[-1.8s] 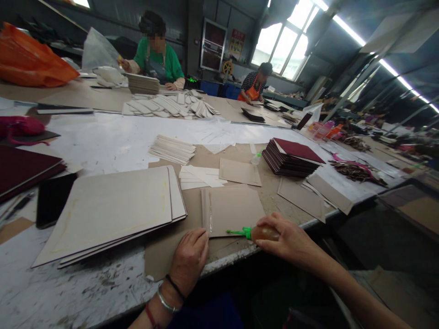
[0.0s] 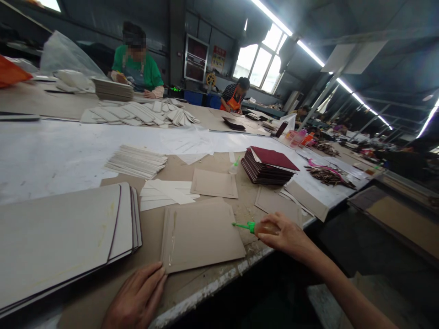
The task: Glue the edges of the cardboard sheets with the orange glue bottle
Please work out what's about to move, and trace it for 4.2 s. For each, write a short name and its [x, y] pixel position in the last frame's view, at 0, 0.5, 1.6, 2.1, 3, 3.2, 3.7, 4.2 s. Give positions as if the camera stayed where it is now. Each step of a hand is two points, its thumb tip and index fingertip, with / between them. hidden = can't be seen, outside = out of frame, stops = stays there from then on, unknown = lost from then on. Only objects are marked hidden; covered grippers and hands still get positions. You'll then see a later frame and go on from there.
orange glue bottle with green nozzle: [265, 229] [277, 255] [240, 265] [231, 258] [257, 223] stops
right hand: [263, 234]/[260, 226] [273, 259]/[271, 249] [238, 273]/[235, 258] [231, 255]/[231, 230] [262, 234]/[266, 224] [255, 254]/[253, 264] [248, 249]/[245, 260] [241, 261]/[235, 256]

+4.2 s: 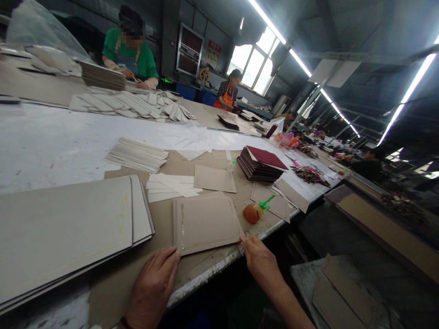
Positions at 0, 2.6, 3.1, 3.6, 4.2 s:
orange glue bottle with green nozzle: [252, 213] [252, 213] [252, 213] [252, 213] [266, 221]
brown cardboard sheet: [209, 223] [198, 152] [201, 146] [204, 153] [204, 153]
right hand: [244, 244]/[237, 240] [218, 154]/[217, 155] [208, 148]/[209, 148] [262, 218]/[270, 214] [262, 221]/[264, 213]

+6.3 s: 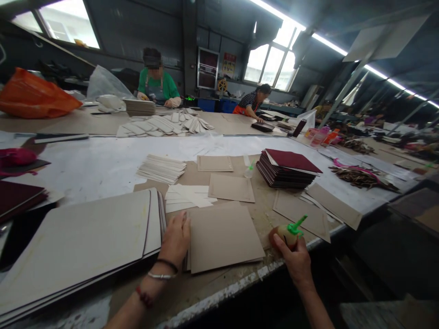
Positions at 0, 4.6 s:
orange glue bottle with green nozzle: [284, 239] [219, 244]
brown cardboard sheet: [224, 237] [204, 239]
left hand: [188, 219]/[186, 212] [162, 310]/[166, 302]
right hand: [277, 236]/[287, 236] [221, 236]/[227, 227]

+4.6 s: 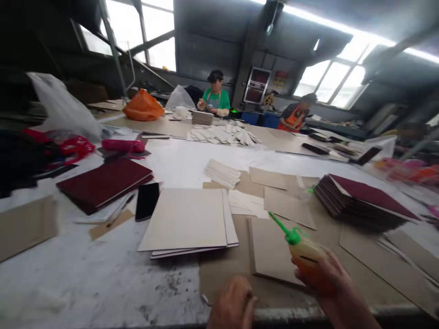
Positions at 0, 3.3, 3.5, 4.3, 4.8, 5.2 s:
orange glue bottle with green nozzle: [310, 260] hidden [310, 243] [289, 224] [291, 225] [292, 230]

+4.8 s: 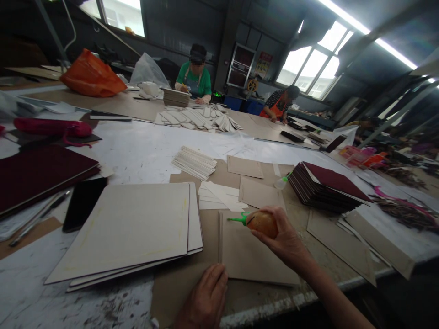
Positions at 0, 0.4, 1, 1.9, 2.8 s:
orange glue bottle with green nozzle: [262, 223] [262, 229] [263, 226] [261, 228] [279, 283]
right hand: [255, 229]/[261, 214] [256, 236]/[257, 222] [258, 233]/[260, 220] [255, 234]/[256, 221] [272, 294]/[271, 271]

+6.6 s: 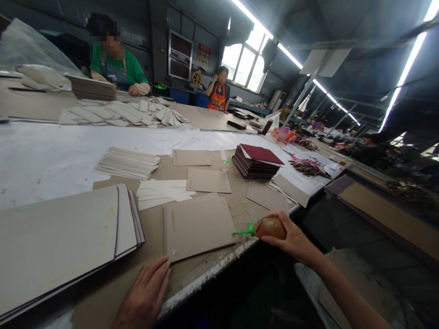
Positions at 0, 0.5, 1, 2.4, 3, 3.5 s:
orange glue bottle with green nozzle: [270, 228] [260, 232] [230, 242] [250, 234] [254, 204] [266, 239]
left hand: [159, 283]/[173, 271] [163, 280]/[174, 267] [161, 275]/[173, 262] [165, 278]/[173, 265] [163, 280]/[173, 269] [165, 280]/[173, 270]
right hand: [264, 236]/[266, 219] [255, 240]/[261, 223] [225, 251]/[231, 231] [254, 226]/[249, 220] [251, 204]/[258, 199] [262, 247]/[264, 228]

